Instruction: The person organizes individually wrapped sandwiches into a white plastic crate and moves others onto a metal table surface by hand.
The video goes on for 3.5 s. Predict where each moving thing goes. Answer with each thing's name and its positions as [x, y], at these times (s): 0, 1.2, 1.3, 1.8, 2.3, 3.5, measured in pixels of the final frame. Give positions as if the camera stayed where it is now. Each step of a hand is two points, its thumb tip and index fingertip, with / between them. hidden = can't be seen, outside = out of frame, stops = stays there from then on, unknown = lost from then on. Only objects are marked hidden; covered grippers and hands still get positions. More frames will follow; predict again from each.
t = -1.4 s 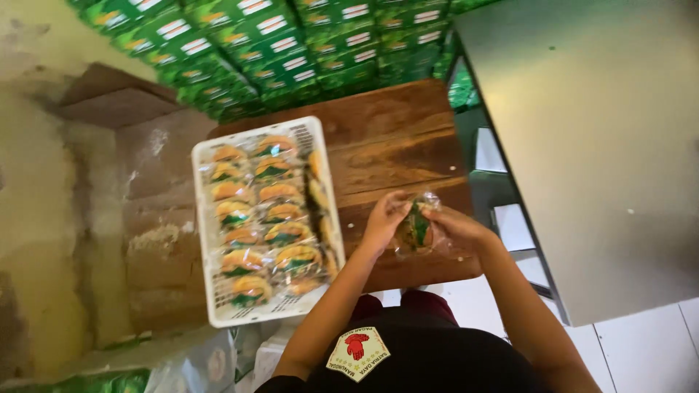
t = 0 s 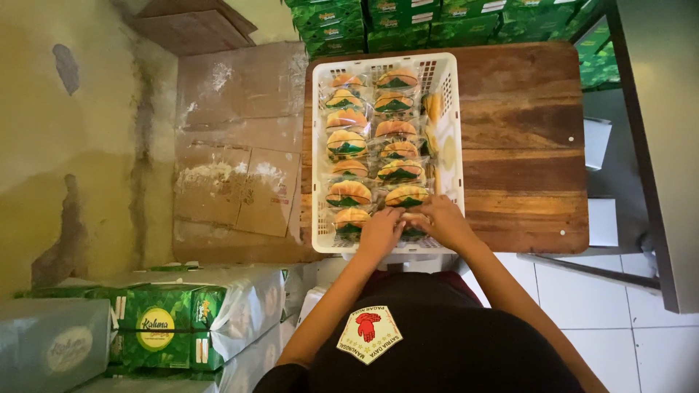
left hand: [402, 225]/[404, 210] [334, 202]/[329, 197] [332, 202]/[327, 198] [323, 201]/[323, 203] [316, 204]/[316, 202] [354, 252]/[346, 262]
right hand: [414, 223]/[411, 213] [450, 209]/[454, 205] [450, 208]/[454, 206] [451, 211]/[456, 205] [451, 212]/[455, 208] [461, 205]/[460, 203]

